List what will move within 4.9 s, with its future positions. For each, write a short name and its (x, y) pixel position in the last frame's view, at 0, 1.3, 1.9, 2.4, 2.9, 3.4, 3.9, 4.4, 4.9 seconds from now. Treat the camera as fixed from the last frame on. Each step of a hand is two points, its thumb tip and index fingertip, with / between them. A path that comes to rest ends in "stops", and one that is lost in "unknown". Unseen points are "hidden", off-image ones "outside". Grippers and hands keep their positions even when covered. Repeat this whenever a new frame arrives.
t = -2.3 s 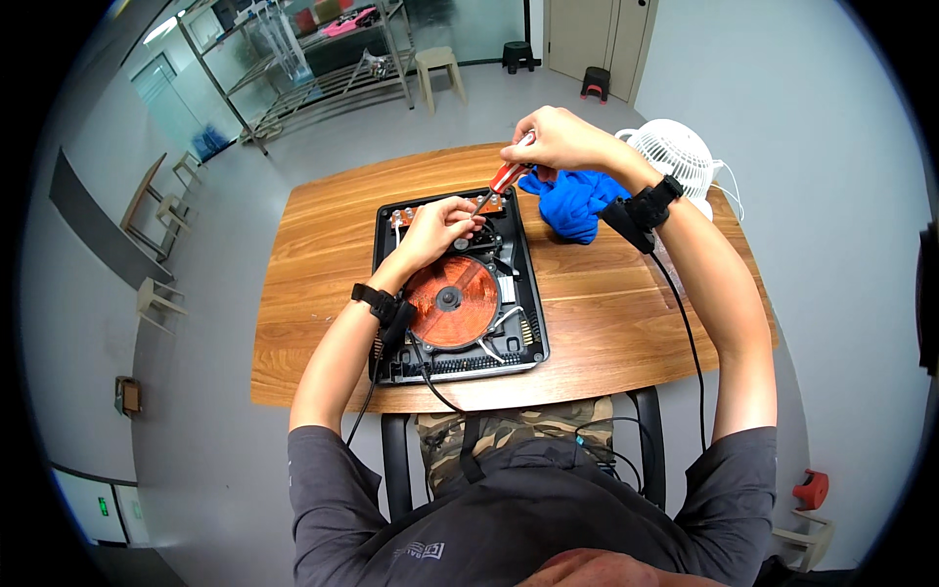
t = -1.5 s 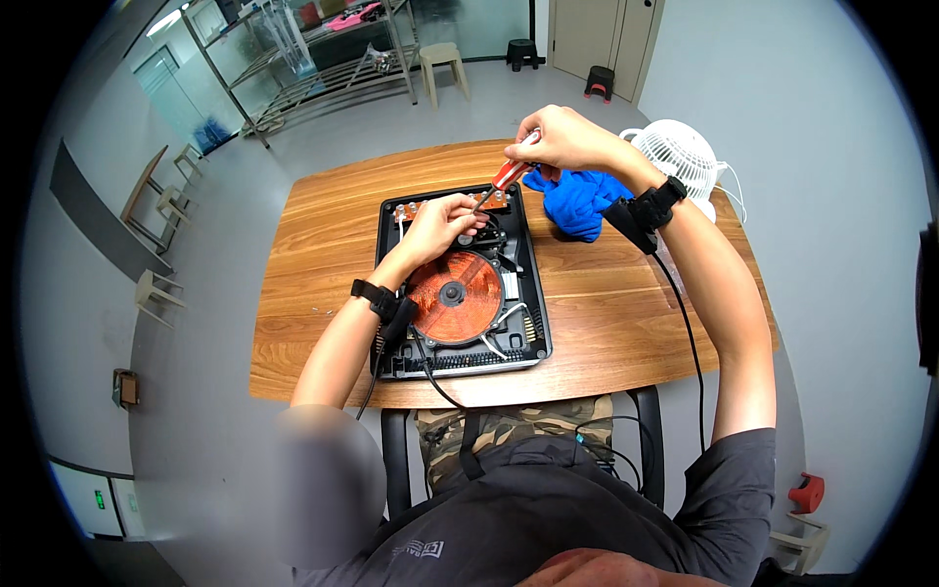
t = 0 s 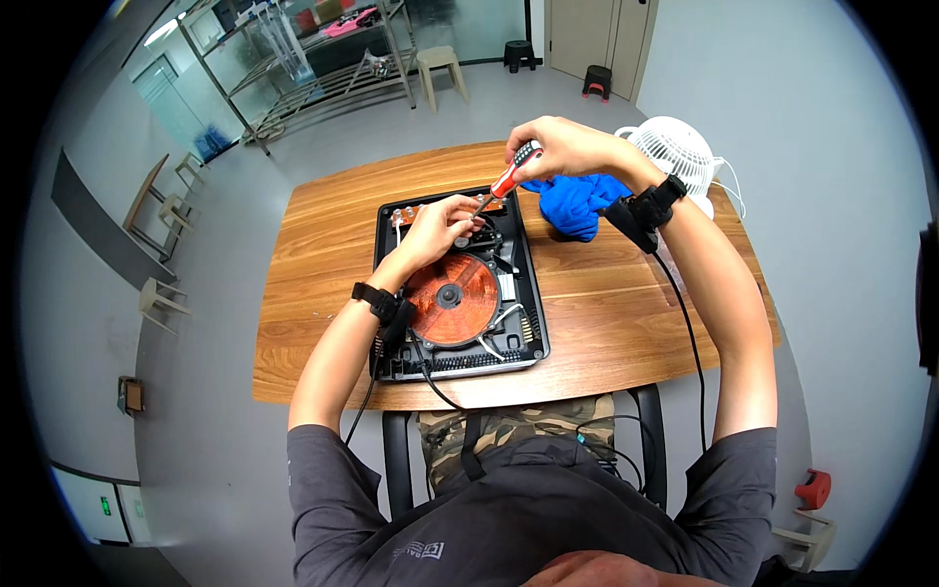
red and white flag-pattern screwdriver: (505, 182) (515, 148) (501, 155) (498, 157) stops
left hand: (470, 222)/(479, 208) (470, 211)/(476, 192) (460, 219)/(473, 201) (456, 222)/(471, 202) stops
right hand: (515, 179)/(517, 162) (513, 131)/(517, 109) (499, 143)/(501, 124) (493, 148)/(496, 127) (483, 138)/(501, 131) (473, 132)/(494, 131) (486, 132)/(491, 136) (478, 141)/(481, 134) (489, 137)/(487, 136)

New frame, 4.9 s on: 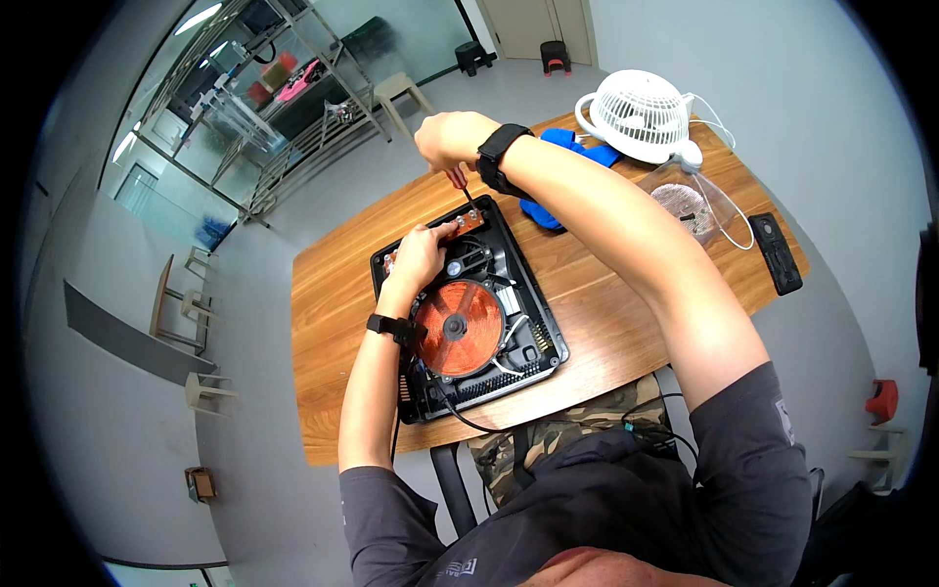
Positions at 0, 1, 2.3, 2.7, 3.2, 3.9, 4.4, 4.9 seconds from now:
red and white flag-pattern screwdriver: (456, 178) (460, 180) (463, 177) (464, 182) (463, 186) (458, 187) (455, 164) (539, 159)
right hand: (444, 160)/(444, 159) (450, 167)/(457, 168) (451, 164)/(452, 160) (451, 167)/(462, 169) (450, 170)/(460, 168) (440, 175)/(443, 166) (441, 150)/(458, 138) (535, 152)/(553, 142)

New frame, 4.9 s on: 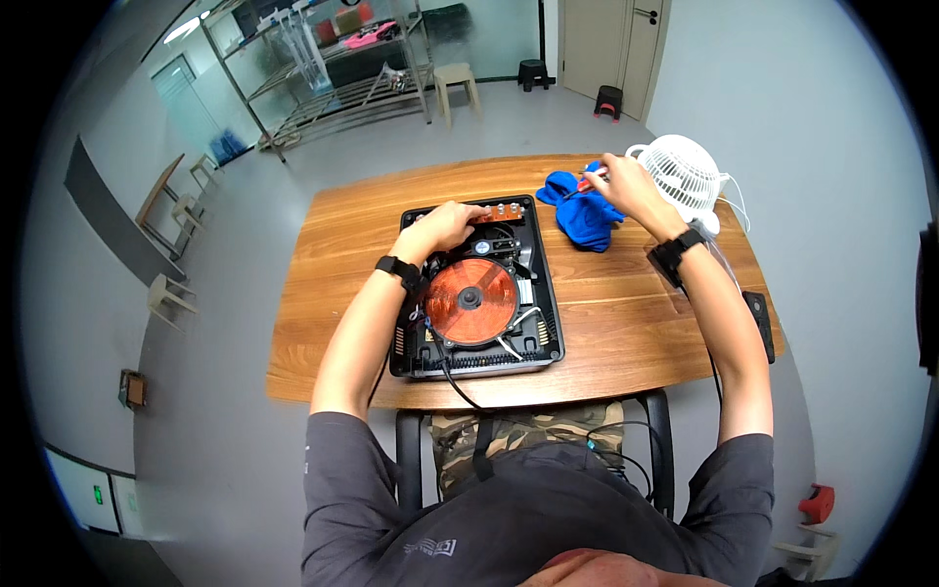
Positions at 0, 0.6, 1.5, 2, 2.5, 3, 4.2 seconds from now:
red and white flag-pattern screwdriver: (590, 181) (590, 218) (580, 245) (575, 253) (576, 254) (566, 248) hidden
left hand: (469, 232)/(487, 212) (373, 276)/(377, 265) (350, 319)/(353, 310) (354, 315)/(353, 310) (366, 305)/(363, 302) (390, 285)/(389, 286) (395, 282)/(383, 297)
right hand: (590, 173)/(606, 171) (598, 228)/(610, 218) (582, 264)/(595, 244) (578, 271)/(591, 252) (573, 271)/(597, 258) (566, 249)/(586, 245) (540, 261)/(557, 267)

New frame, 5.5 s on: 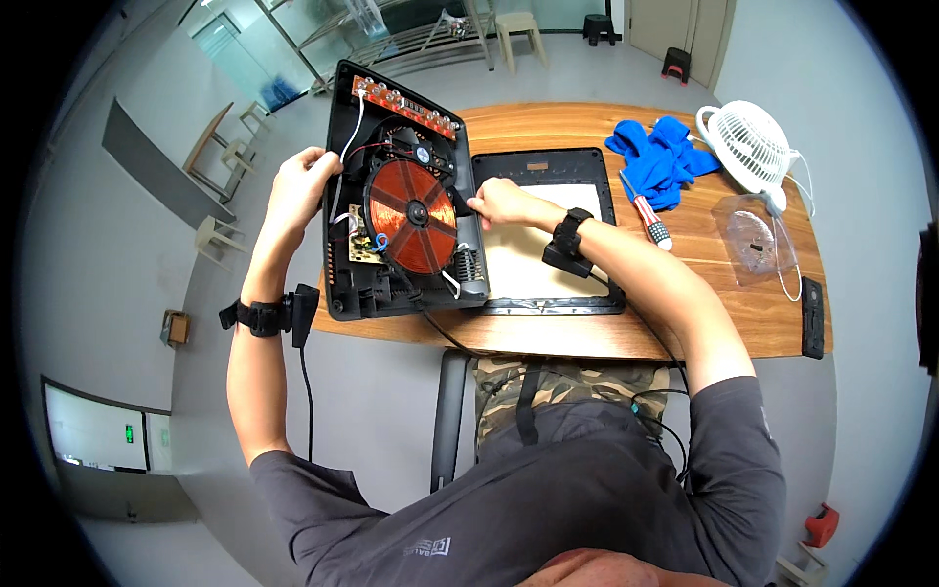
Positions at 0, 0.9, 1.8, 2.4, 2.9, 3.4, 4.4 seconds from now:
black induction cooker base with copper coil: (403, 198) (429, 171) (536, 192) (535, 207) (534, 209) (510, 215) (521, 224)
left hand: (336, 160)/(337, 172) (442, 100)/(403, 124) (451, 191)/(439, 215) (475, 194)/(459, 205) (475, 198)/(459, 203) (452, 201)/(442, 202) (461, 213)/(450, 212)
right hand: (468, 202)/(487, 222) (486, 154)/(503, 171) (574, 144)/(594, 174) (572, 178)/(600, 198) (575, 175)/(607, 198) (555, 185)/(590, 203) (555, 192)/(596, 214)

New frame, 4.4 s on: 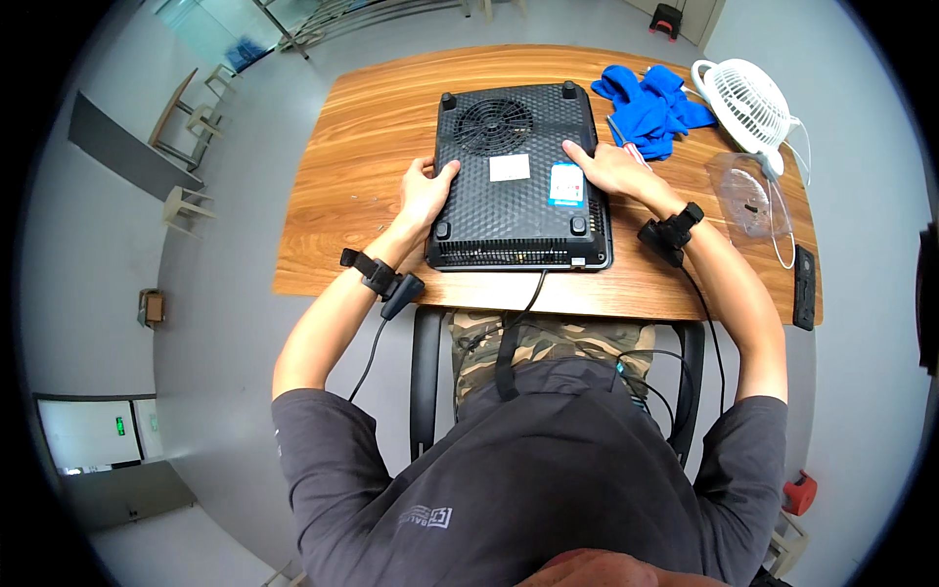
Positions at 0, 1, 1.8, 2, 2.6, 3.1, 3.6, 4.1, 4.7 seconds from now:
left hand: (455, 163)/(440, 162) (463, 163)/(438, 158) (457, 166)/(438, 155) (458, 160)/(438, 147) (460, 159)/(441, 148) (461, 167)/(435, 146) (494, 196)/(486, 179) (557, 291)/(534, 286) (577, 298)/(556, 297)

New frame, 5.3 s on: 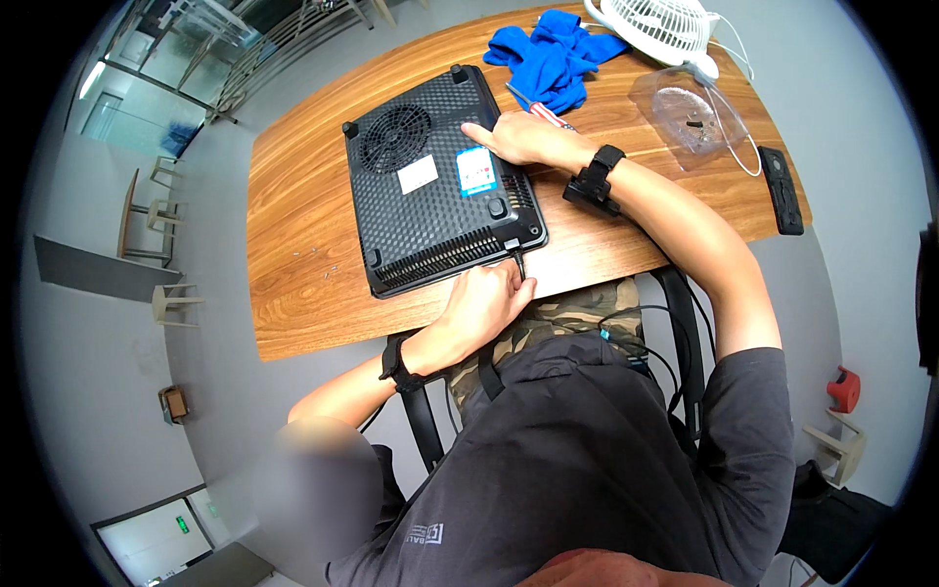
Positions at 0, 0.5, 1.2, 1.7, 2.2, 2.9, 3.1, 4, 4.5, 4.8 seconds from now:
red and white flag-pattern screwdriver: (543, 113) (543, 113) (543, 113) (543, 113) (543, 113) (545, 113) (549, 113) (462, 54) (445, 106) (451, 111)
left hand: (530, 282)/(509, 288) (530, 282)/(509, 288) (486, 256)/(495, 194) (487, 257)/(495, 193) (493, 254)/(498, 190) (320, 268)/(314, 256) (328, 272)/(324, 263) (387, 157)/(383, 152) (413, 161)/(406, 148) (416, 165)/(410, 151)
right hand: (465, 127)/(506, 146) (466, 134)/(502, 118) (469, 138)/(500, 125) (468, 140)/(498, 128) (478, 143)/(473, 113) (557, 138)/(574, 111) (565, 139)/(579, 118) (486, 33)/(501, 27) (464, 91)/(478, 72) (467, 95)/(481, 77)

